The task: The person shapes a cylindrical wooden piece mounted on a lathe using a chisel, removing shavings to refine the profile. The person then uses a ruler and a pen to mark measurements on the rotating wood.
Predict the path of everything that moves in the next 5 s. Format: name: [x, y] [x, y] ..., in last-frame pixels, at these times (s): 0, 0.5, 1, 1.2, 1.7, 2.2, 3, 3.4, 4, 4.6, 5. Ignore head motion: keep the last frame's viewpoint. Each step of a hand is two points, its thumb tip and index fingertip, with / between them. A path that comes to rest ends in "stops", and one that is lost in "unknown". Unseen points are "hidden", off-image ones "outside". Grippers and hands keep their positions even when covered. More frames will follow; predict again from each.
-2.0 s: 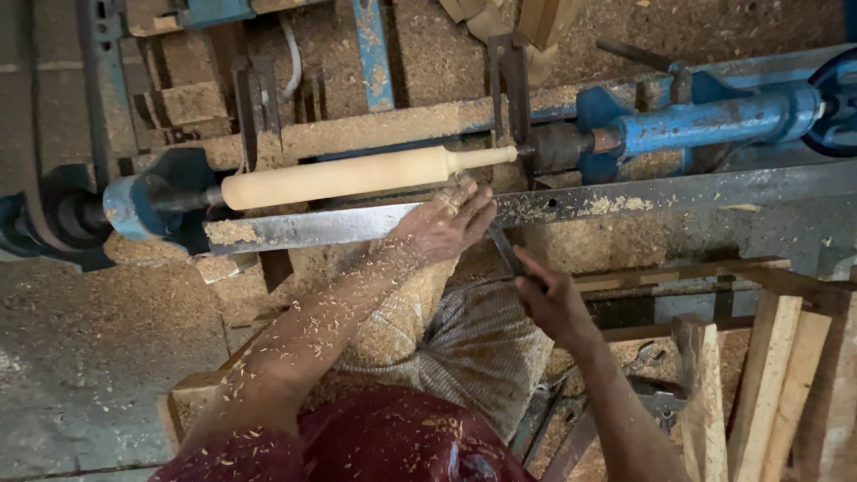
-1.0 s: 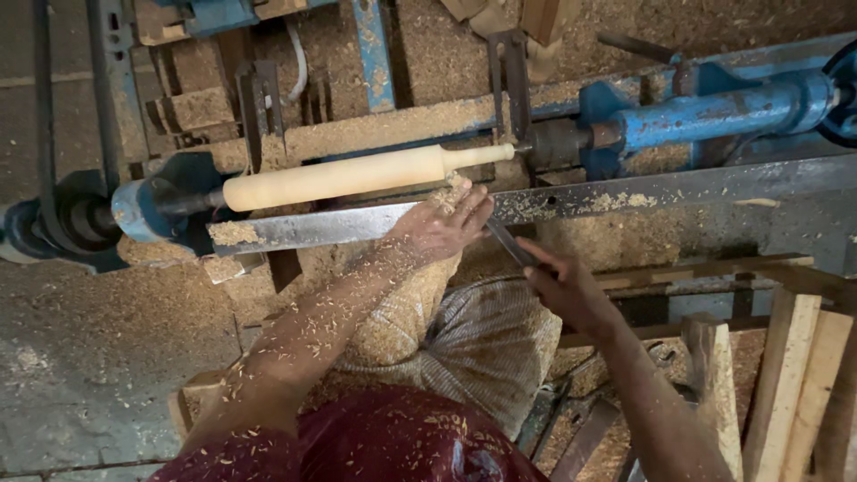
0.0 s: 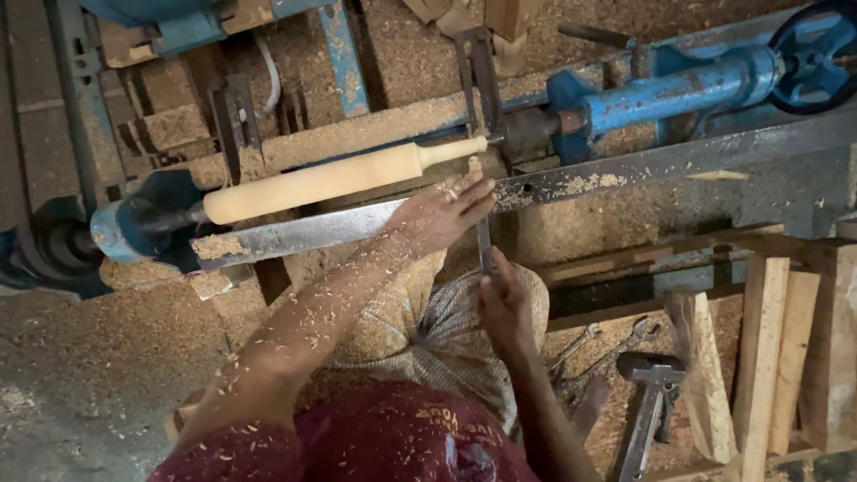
narrow dark steel chisel: [486, 252] [490, 248] [488, 250] [483, 248] [485, 248] [495, 247] [485, 250] [487, 248] [494, 246] [521, 239] [557, 370]
left hand: [462, 223]/[491, 200] [454, 215]/[484, 195] [458, 217]/[484, 190] [459, 223]/[485, 196] [460, 219]/[486, 193] [459, 216]/[482, 195] [459, 222]/[491, 197] [461, 217]/[488, 196] [466, 218]/[485, 196] [460, 205]/[473, 181] [479, 139]/[475, 127]
right hand: [488, 283]/[491, 248] [503, 280]/[502, 247] [496, 282]/[495, 248] [484, 280]/[492, 246] [494, 277]/[493, 243] [506, 275]/[503, 243] [485, 282]/[494, 247] [494, 279]/[495, 243] [509, 274]/[505, 248] [538, 288]/[544, 263] [551, 408]/[560, 391]

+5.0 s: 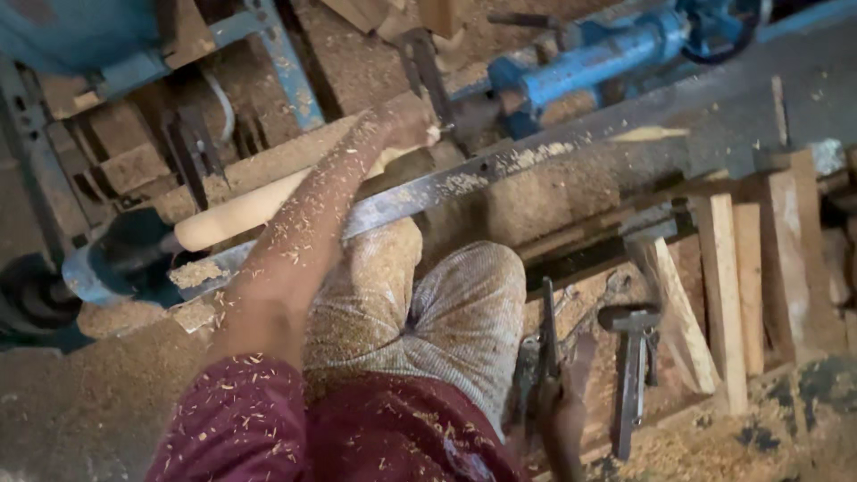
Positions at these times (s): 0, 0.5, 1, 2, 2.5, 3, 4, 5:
narrow dark steel chisel: [549, 341] [547, 389] [546, 376] stops
wide flat chisel with wooden handle: [525, 388] [525, 388] [535, 369] [428, 232] [430, 231] [429, 231] [421, 231] [535, 408]
left hand: [432, 139]/[427, 129] [396, 149]/[395, 127] [408, 222]/[367, 174] [397, 230]/[422, 202] [399, 228]/[423, 199] [396, 227]/[418, 199] [401, 228]/[412, 201] [414, 124]/[399, 122]
right hand: [552, 382]/[559, 364] [506, 398]/[519, 393] [521, 397]/[537, 383] [426, 284]/[440, 247] [426, 280]/[440, 245] [425, 276]/[433, 240] [420, 280]/[425, 243] [512, 440]/[521, 430]

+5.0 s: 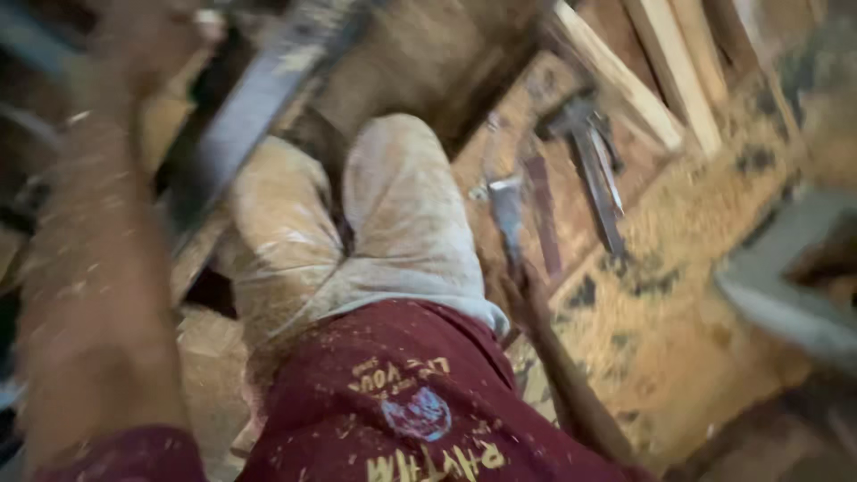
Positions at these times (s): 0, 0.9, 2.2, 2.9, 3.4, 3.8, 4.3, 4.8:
wide flat chisel with wooden handle: [513, 245] [297, 126] [529, 193] [554, 176] stops
narrow flat steel chisel: hidden hidden hidden [498, 121] [507, 176] [484, 226] [492, 166] [344, 120]
left hand: [210, 15]/[196, 23] [269, 134]/[255, 92] [266, 126]/[248, 92] [255, 190]/[246, 165] [288, 177]/[278, 154] [338, 167]/[334, 151] [304, 172]/[292, 147] [309, 131]/[316, 83]
right hand: [506, 281]/[512, 269] [328, 174]/[324, 126] [527, 223]/[528, 205] [503, 162]/[502, 165] [517, 215]/[529, 201] [504, 261]/[510, 252] [498, 217]/[505, 217] [380, 149]/[373, 152]

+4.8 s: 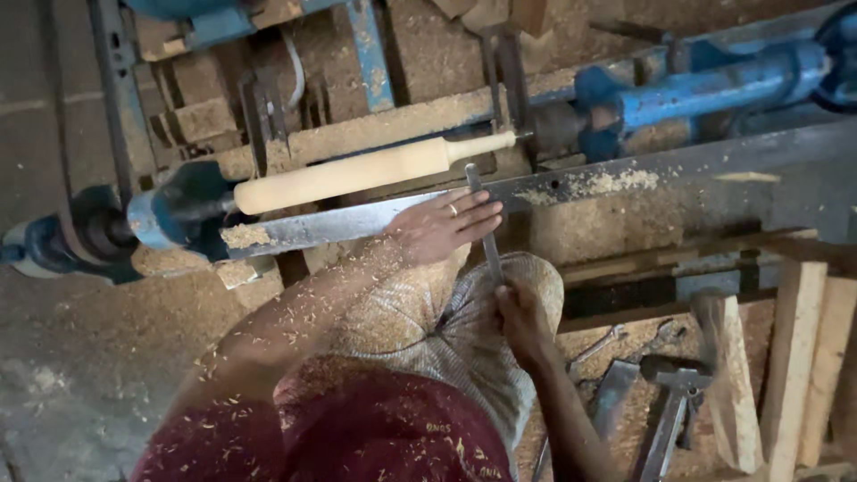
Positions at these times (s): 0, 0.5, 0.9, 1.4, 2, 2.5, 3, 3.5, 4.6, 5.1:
wide flat chisel with wooden handle: [604, 418] [604, 418] [604, 418] [604, 418] [604, 418] [607, 400] [639, 376] [510, 239] [507, 239] [491, 243]
narrow flat steel chisel: [490, 248] [490, 241] [492, 237] [506, 236] [571, 372] hidden hidden hidden hidden hidden
left hand: [463, 238]/[495, 215] [462, 232]/[493, 208] [463, 231]/[491, 206] [462, 234]/[491, 208] [463, 221]/[477, 199] [405, 223]/[403, 210] [366, 264]/[367, 260] [460, 227]/[483, 202] [486, 219]/[490, 198] [485, 259]/[469, 210]
right hand: [501, 288]/[490, 283] [505, 282]/[507, 252] [513, 278]/[511, 246] [533, 272]/[524, 239] [560, 426]/[576, 409] [584, 417]/[602, 409] [603, 396]/[622, 373] [521, 273]/[520, 246] [510, 274]/[513, 246] [499, 279]/[495, 258]

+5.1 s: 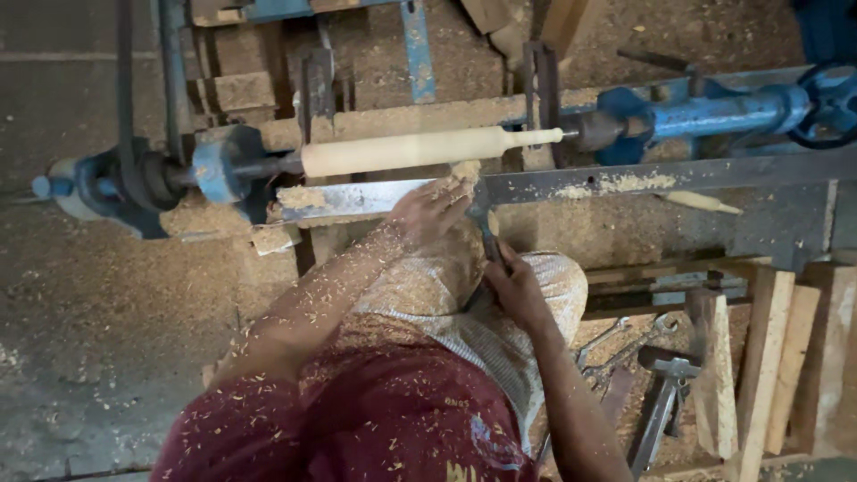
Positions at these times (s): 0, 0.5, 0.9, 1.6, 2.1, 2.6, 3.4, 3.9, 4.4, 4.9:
wide flat chisel with wooden handle: [485, 230] [474, 233] [467, 233] [451, 237] [473, 239] [515, 262] [449, 249] [447, 240] [460, 244] [462, 233]
left hand: [469, 251]/[466, 201] [451, 217]/[459, 199] [442, 214]/[454, 196] [423, 220]/[432, 201] [357, 218]/[361, 206] [497, 126]/[478, 128] [426, 236]/[434, 207] [426, 228]/[436, 197] [431, 235]/[449, 203] [442, 226]/[453, 200]
right hand: [486, 264]/[481, 249] [475, 263]/[479, 240] [467, 263]/[474, 238] [452, 270]/[454, 246] [479, 277]/[483, 256] [513, 290]/[495, 285] [438, 296]/[452, 264] [433, 292]/[450, 258] [445, 287]/[464, 260] [449, 283]/[467, 257]

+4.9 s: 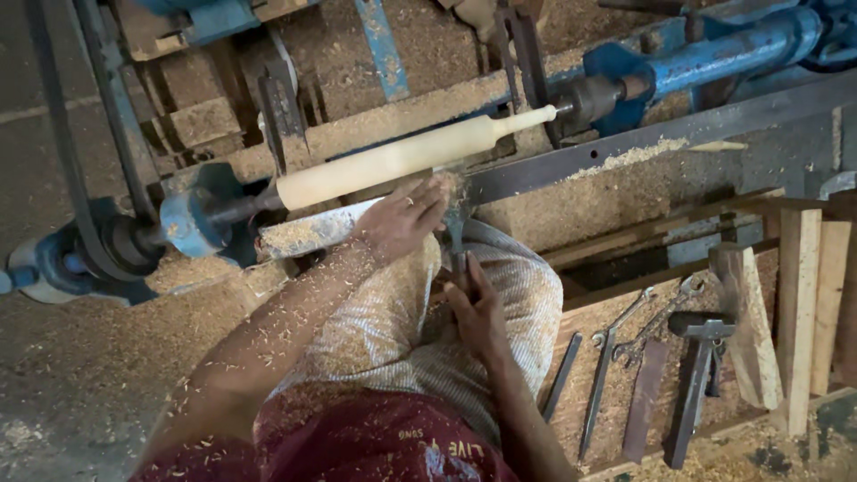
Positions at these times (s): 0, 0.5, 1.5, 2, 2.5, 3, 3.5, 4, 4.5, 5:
wide flat chisel with wooden handle: [455, 238] [468, 234] [489, 233] [518, 238] [508, 218] [505, 216] [502, 217] [496, 224] [485, 231] [472, 235]
left hand: [434, 228]/[440, 199] [450, 229]/[450, 196] [469, 225]/[470, 188] [475, 243]/[494, 211] [459, 224]/[483, 195] [457, 222]/[481, 191] [460, 219]/[476, 190] [460, 216]/[474, 192] [455, 215]/[461, 192] [439, 221]/[449, 195]
right hand: [451, 289]/[466, 255] [461, 286]/[477, 253] [483, 282]/[492, 247] [536, 275]/[508, 266] [522, 261]/[520, 229] [517, 264]/[518, 230] [512, 263]/[515, 230] [504, 267]/[510, 232] [492, 272]/[494, 235] [479, 274]/[481, 239]

